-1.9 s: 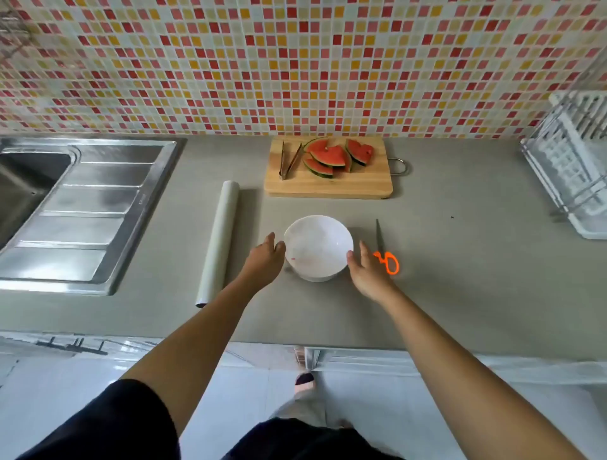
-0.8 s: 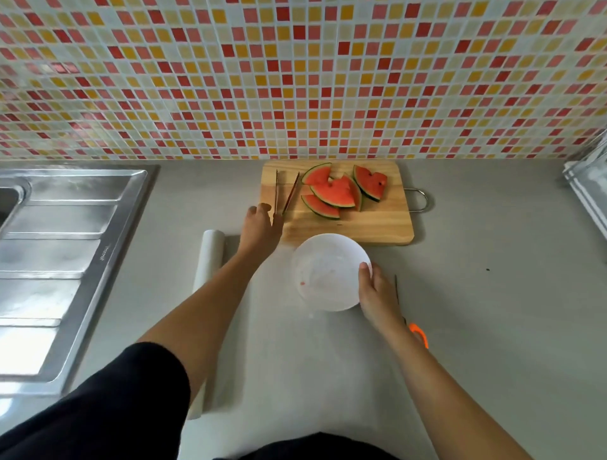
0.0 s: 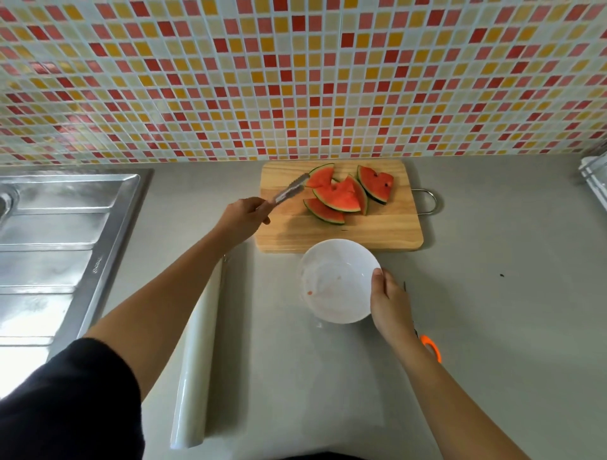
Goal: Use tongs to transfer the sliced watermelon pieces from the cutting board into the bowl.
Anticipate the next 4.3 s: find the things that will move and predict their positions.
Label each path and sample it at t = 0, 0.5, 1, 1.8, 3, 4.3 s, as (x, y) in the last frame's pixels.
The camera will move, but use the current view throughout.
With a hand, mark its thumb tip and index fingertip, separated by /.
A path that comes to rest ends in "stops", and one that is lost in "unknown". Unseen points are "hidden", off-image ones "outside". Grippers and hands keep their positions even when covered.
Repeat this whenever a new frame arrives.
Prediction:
metal tongs: (285, 193) (297, 193) (304, 201) (291, 233) (279, 204) (288, 213)
large watermelon slice: (340, 196) (340, 196) (346, 198) (332, 240) (335, 287) (335, 287)
left hand: (272, 198)/(271, 212) (286, 194)/(283, 203) (290, 203)/(289, 209) (269, 230)/(275, 238) (267, 212)/(270, 196) (278, 219)/(280, 207)
right hand: (378, 269)/(364, 273) (378, 270)/(364, 276) (379, 270)/(365, 276) (385, 270)/(366, 278) (384, 269)/(370, 289) (384, 270)/(372, 292)

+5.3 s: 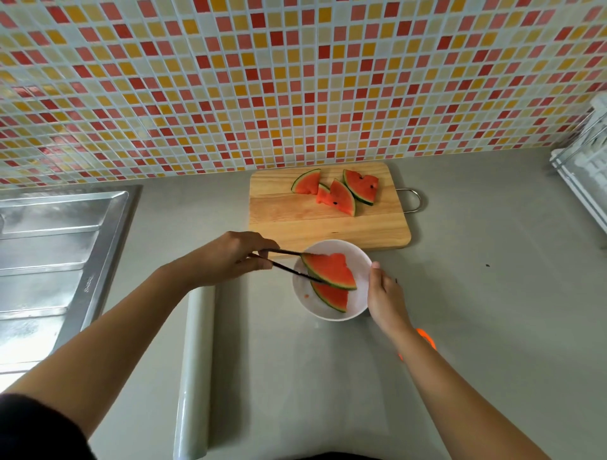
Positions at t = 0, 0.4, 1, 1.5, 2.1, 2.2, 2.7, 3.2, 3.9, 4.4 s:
metal tongs: (285, 261) (292, 263) (304, 213) (326, 211) (308, 231) (298, 265) (321, 292) (279, 212) (285, 188) (283, 190)
watermelon slice: (330, 269) (329, 285) stops
seeded watermelon wedge: (341, 198) (341, 198) (341, 198) (342, 196) (331, 211) (326, 249) (346, 287) stops
left hand: (269, 263)/(279, 248) (281, 261)/(296, 243) (293, 217)/(290, 230) (317, 216)/(313, 225) (283, 241)/(288, 246) (273, 266)/(278, 271) (306, 285)/(300, 298) (266, 217)/(266, 220) (274, 196)/(272, 185) (274, 196)/(274, 190)
right hand: (377, 264)/(372, 292) (375, 263)/(374, 291) (375, 263)/(369, 290) (374, 263)/(367, 286) (376, 263)/(367, 289) (376, 262)/(366, 289) (380, 263)/(360, 284) (377, 263)/(367, 290) stops

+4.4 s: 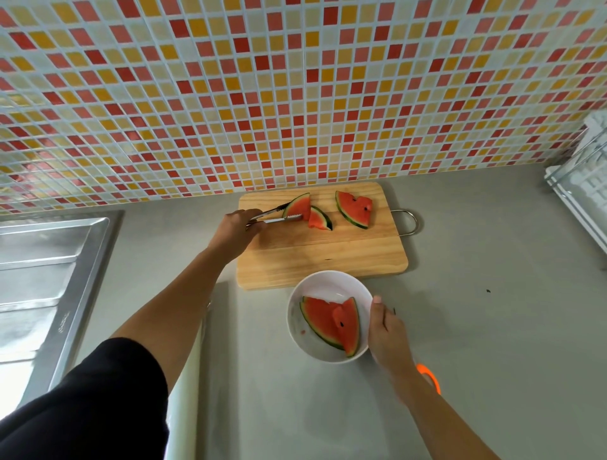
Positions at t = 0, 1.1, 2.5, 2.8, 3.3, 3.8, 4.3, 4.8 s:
metal tongs: (273, 215) hidden (275, 212) (272, 212) (268, 221) (296, 276) (330, 280) (292, 235)
narrow watermelon slice: (298, 207) (289, 226) (280, 224) (295, 222) (293, 228) (312, 296) (325, 299) (325, 299)
left hand: (263, 222)/(263, 215) (295, 207)/(278, 206) (270, 207)/(260, 205) (257, 209)/(257, 213) (251, 217)/(252, 228) (290, 267)/(288, 266) (325, 272)/(306, 265) (290, 237)/(283, 247)

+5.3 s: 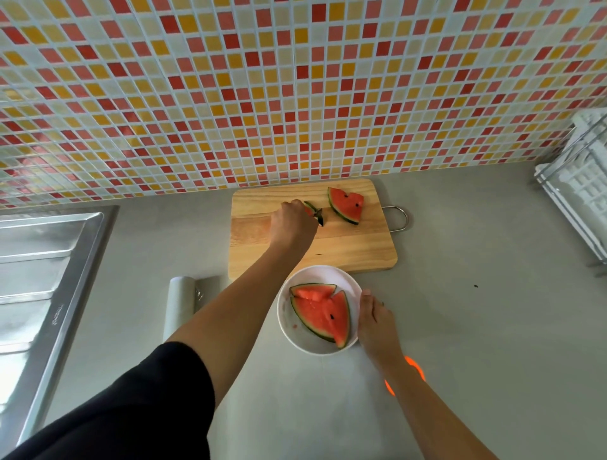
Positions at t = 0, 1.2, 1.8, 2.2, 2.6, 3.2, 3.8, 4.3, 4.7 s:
metal tongs: hidden (302, 217) (283, 230) (275, 330) (280, 331) (303, 195) (302, 213) (314, 221) (316, 219)
small watermelon piece: (315, 213) (305, 222) (305, 230) (299, 319) (306, 332) stops
left hand: (306, 216)/(299, 219) (301, 212)/(283, 216) (264, 237)/(265, 242) (271, 340)/(264, 345) (280, 335)/(264, 333) (296, 196)/(293, 199) (290, 213)/(291, 208) (306, 231)/(305, 215) (310, 226)/(309, 213)
right hand: (366, 290)/(354, 311) (367, 293)/(355, 314) (366, 290)/(362, 320) (366, 289)/(360, 318) (367, 289)/(358, 316) (378, 293)/(369, 320) stops

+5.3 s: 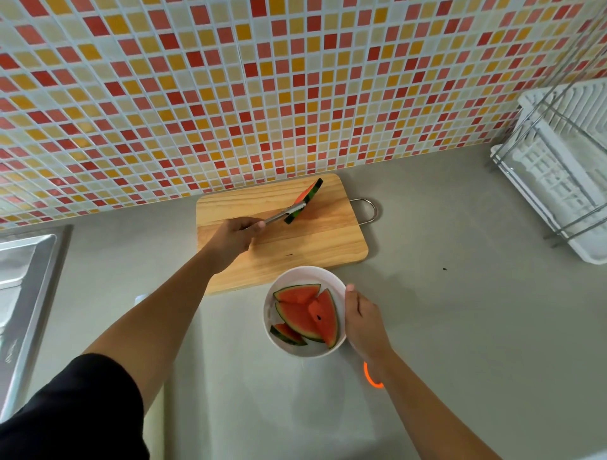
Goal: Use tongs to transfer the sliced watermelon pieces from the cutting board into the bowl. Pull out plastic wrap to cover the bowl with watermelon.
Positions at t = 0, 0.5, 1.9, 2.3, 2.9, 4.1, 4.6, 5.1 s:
metal tongs: (277, 216) (244, 289) (220, 313) (228, 237) (232, 227) (222, 251) stops
notched watermelon slice with seeds: (303, 200) (292, 259) (282, 320) stops
roll of plastic wrap: (154, 398) (154, 398) (154, 398) (154, 398) (154, 398) (163, 384) (199, 378) (255, 360)
left hand: (264, 222)/(270, 227) (228, 294)/(240, 285) (207, 321)/(202, 300) (228, 242)/(222, 246) (242, 230)/(218, 234) (146, 379)/(141, 417) (171, 400)/(198, 405) (238, 380)/(254, 360)
right hand: (349, 286)/(342, 312) (350, 285)/(349, 317) (346, 282)/(338, 313) (331, 280)/(324, 311) (330, 282)/(327, 311) (227, 410)/(227, 372) (205, 321)/(199, 330) (270, 259)/(263, 271)

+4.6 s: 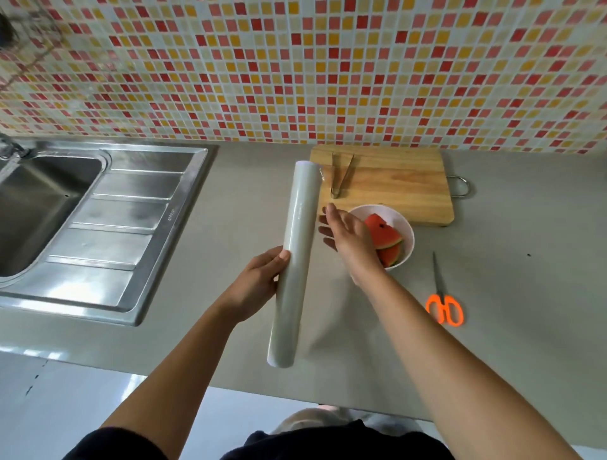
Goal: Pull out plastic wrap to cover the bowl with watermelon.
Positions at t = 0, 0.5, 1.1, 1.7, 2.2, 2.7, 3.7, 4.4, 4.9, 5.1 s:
roll of plastic wrap: (294, 265) (341, 262) (347, 243) (339, 241) (331, 233) (332, 229) (341, 229) (346, 217) stops
left hand: (290, 252)/(305, 263) (344, 248)/(352, 246) (352, 206)/(362, 227) (344, 198)/(360, 216) (336, 187)/(347, 205) (336, 179)/(343, 198) (338, 186)/(351, 215) (337, 175)/(354, 186) (359, 192)/(359, 210) (359, 194)/(359, 211)
right hand: (326, 207)/(318, 213) (388, 173)/(380, 179) (392, 160)/(389, 168) (383, 171)/(383, 170) (364, 195)/(361, 195) (361, 217)/(364, 206) (370, 223)/(365, 228) (365, 231)/(365, 237) (372, 227)/(372, 235) (368, 229)/(370, 239)

